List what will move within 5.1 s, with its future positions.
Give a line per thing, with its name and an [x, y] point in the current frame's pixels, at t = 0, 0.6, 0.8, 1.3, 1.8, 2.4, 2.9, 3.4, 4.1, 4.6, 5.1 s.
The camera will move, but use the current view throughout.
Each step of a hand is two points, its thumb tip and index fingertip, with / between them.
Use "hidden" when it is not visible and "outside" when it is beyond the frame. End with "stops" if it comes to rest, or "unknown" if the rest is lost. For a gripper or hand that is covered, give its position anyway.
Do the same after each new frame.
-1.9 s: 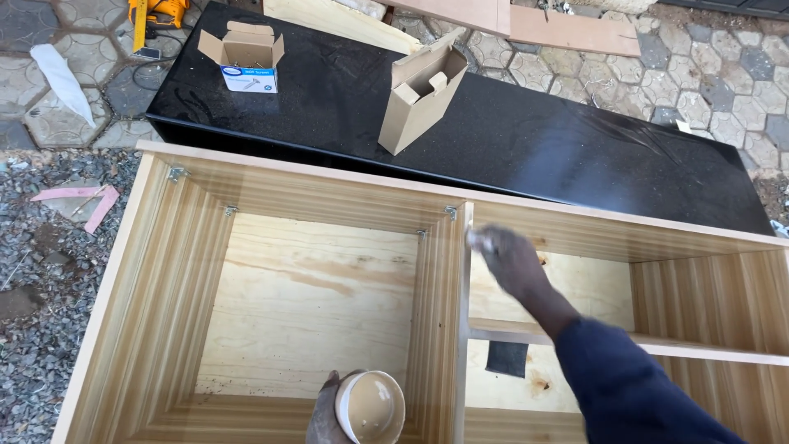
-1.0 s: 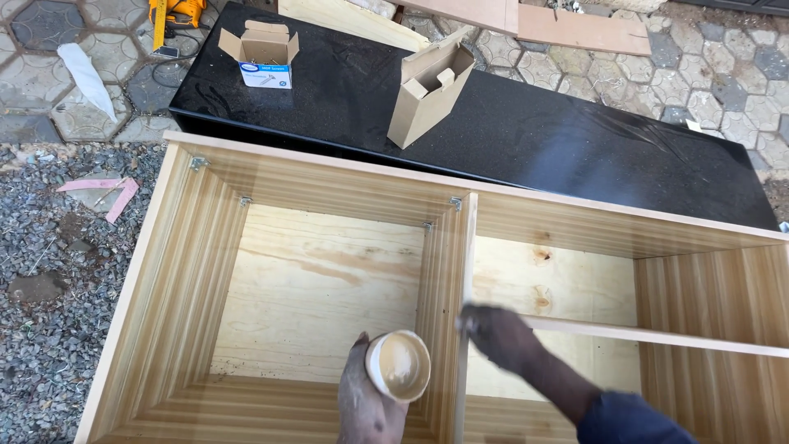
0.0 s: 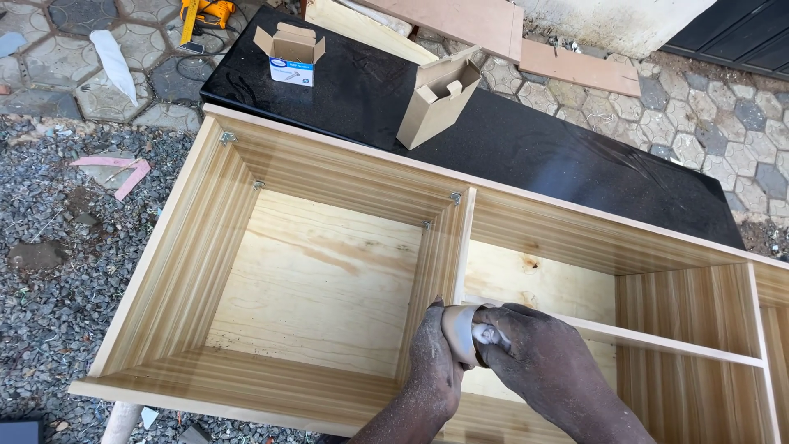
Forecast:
small white cup of tan paste: [464, 334] [474, 330] [476, 334] [472, 330] [469, 329] [416, 324] [420, 324] [422, 314] [424, 316] [422, 325] [416, 332]
white cloth applicator pad: [486, 333] [511, 355] [527, 362] [526, 357] [508, 354] [487, 311] [468, 274] [464, 283] [460, 319] [480, 198] [470, 195]
left hand: [438, 302]/[456, 309] [434, 300]/[454, 313] [436, 305]/[452, 313] [431, 304]/[446, 312] [428, 303]/[445, 310] [382, 305]/[395, 309] [386, 305]/[396, 308] [390, 294]/[398, 297] [393, 294]/[403, 294] [393, 304]/[399, 306] [384, 309]/[393, 311]
right hand: [486, 342]/[483, 337] [525, 346]/[510, 346] [534, 342]/[520, 352] [537, 346]/[523, 352] [521, 337]/[501, 343] [482, 315]/[481, 306] [482, 281]/[470, 274] [477, 282]/[466, 274] [461, 312]/[456, 305] [469, 206]/[480, 206] [469, 202]/[463, 198]

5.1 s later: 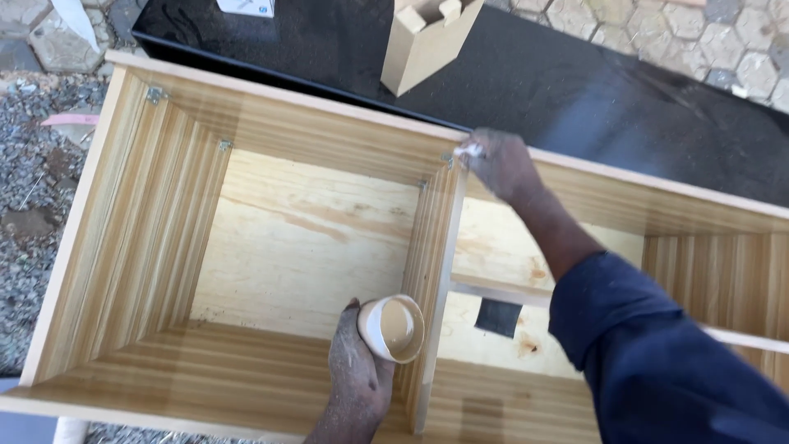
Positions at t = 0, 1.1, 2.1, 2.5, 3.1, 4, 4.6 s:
small white cup of tan paste: [392, 328] [364, 339] [384, 336] [390, 351] [417, 388] outside outside
white cloth applicator pad: [467, 152] [421, 387] [438, 348] [453, 312] [471, 390] outside outside
left hand: [354, 302]/[366, 303] [327, 319]/[342, 316] [350, 316]/[361, 311] [351, 324]/[365, 327] [364, 378]/[388, 368] outside outside
right hand: [466, 160]/[459, 154] [441, 401]/[430, 398] [440, 359]/[430, 343] [453, 331]/[443, 322] [492, 398]/[480, 382] outside outside

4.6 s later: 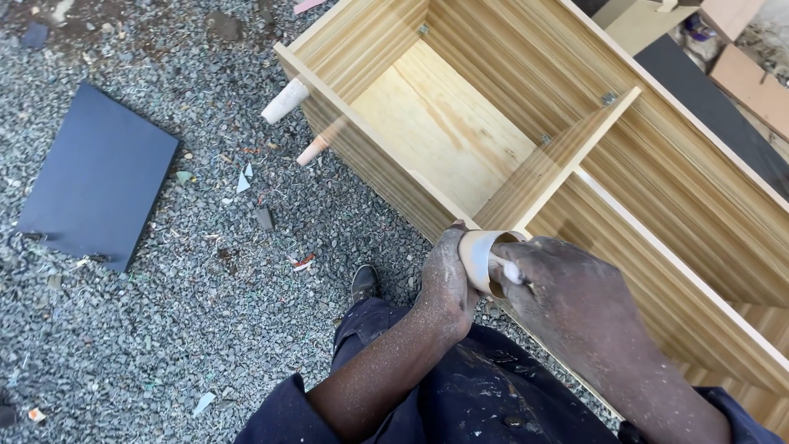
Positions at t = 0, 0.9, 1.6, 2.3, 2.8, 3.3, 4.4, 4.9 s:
small white cup of tan paste: [486, 260] [497, 259] [498, 254] [477, 224] stops
white cloth applicator pad: [509, 271] [529, 293] [546, 301] [557, 260] [511, 253] [565, 194] [533, 253] [516, 219]
left hand: [456, 226]/[469, 233] [463, 224]/[477, 234] [465, 217]/[477, 229] [451, 186]/[463, 199] [444, 202]/[451, 208] [444, 205]/[450, 211] [447, 202]/[452, 206] [443, 208]/[452, 211]
right hand: [509, 277]/[500, 270] [541, 292]/[529, 280] [569, 280]/[573, 275] [565, 268]/[563, 255] [521, 265]/[511, 249] [573, 197]/[561, 189] [530, 260]/[522, 246] [508, 233]/[503, 214]

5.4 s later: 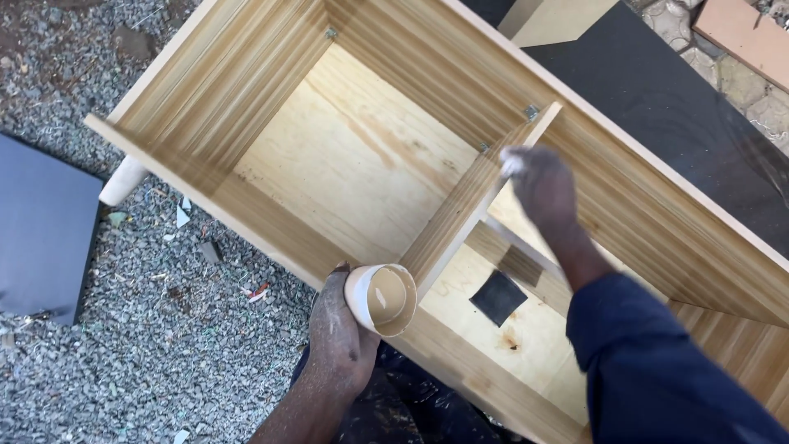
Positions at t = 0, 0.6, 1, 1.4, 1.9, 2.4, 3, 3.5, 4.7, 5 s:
small white cup of tan paste: [381, 298] [401, 276] [407, 275] [411, 278] [426, 288] [408, 358] [384, 369] [391, 371] [453, 379] [460, 378]
white cloth applicator pad: [510, 163] [553, 112] [512, 185] [510, 175] [527, 310] [455, 430] [380, 415] [404, 434] [476, 438] outside
left hand: [347, 267]/[358, 269] [369, 238]/[386, 241] [376, 238]/[396, 243] [381, 239]/[403, 242] [403, 246]/[420, 252] [401, 310]/[416, 315] [379, 321]/[394, 328] [375, 316]/[389, 327] [442, 328]/[451, 342] [452, 323]/[454, 336]
right hand: [513, 175]/[511, 154] [558, 115]/[555, 111] [513, 182]/[507, 181] [505, 176]/[510, 176] [529, 311]/[517, 286] outside/[461, 411] [387, 438]/[391, 432] [428, 433]/[417, 425] [503, 440]/[485, 427] [516, 442]/outside

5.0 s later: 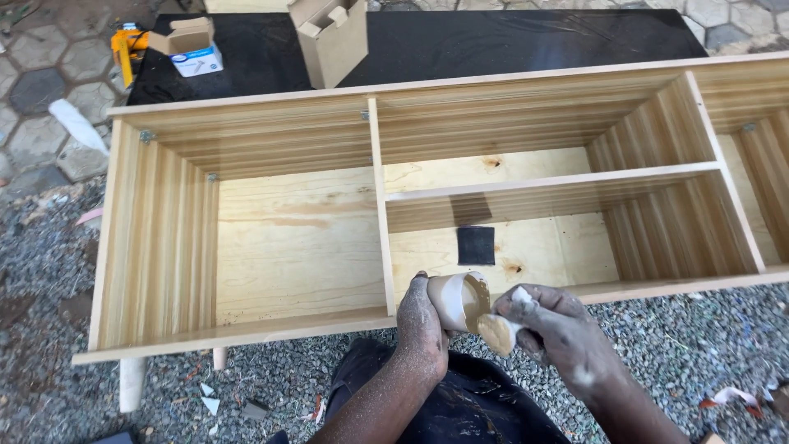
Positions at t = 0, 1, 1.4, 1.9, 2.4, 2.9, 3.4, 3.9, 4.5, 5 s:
small white cup of tan paste: [459, 302] [331, 284] [314, 286] [337, 292] [360, 294] [385, 293] [409, 283] [424, 297] [455, 302] [501, 319]
white cloth applicator pad: [501, 332] [439, 330] [329, 341] [347, 335] [377, 329] [545, 308] [598, 297] [633, 299] [591, 294] [535, 329]
left hand: [421, 273]/[433, 280] [316, 255]/[328, 264] [304, 259]/[300, 261] [328, 261]/[327, 265] [358, 263]/[359, 265] [388, 266]/[391, 267] [413, 250]/[416, 255] [426, 264]/[424, 263] [457, 272]/[448, 266] [488, 277]/[496, 285]
right hand: [508, 299]/[495, 320] [432, 330]/[441, 327] [336, 342]/[331, 333] [364, 328]/[350, 338] [392, 323]/[385, 330] [529, 310]/[522, 312] [585, 302]/[585, 299] [622, 295]/[614, 296] [585, 302]/[571, 298] [539, 354]/[533, 317]

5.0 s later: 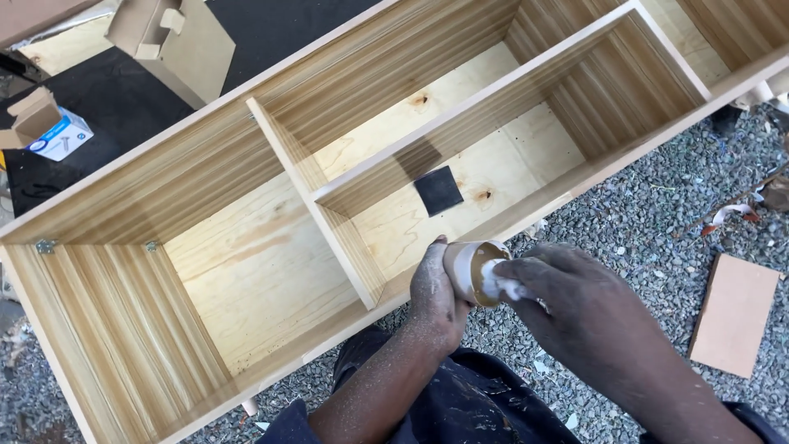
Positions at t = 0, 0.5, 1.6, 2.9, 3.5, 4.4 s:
small white cup of tan paste: [475, 273] [468, 279] [385, 315] [418, 332] [334, 402] [358, 374]
white cloth applicator pad: [501, 280] [494, 281] [401, 342] [519, 248] [427, 284] [445, 273]
left hand: [445, 238]/[458, 240] [434, 244]/[454, 251] [339, 292]/[362, 291] [390, 329]/[394, 322] [298, 394]/[300, 390] [323, 359]/[328, 352]
right hand: [513, 304]/[495, 269] [491, 299]/[484, 272] [416, 333]/[401, 334] [530, 253]/[511, 247] [412, 294]/[420, 294] [449, 270]/[451, 270]

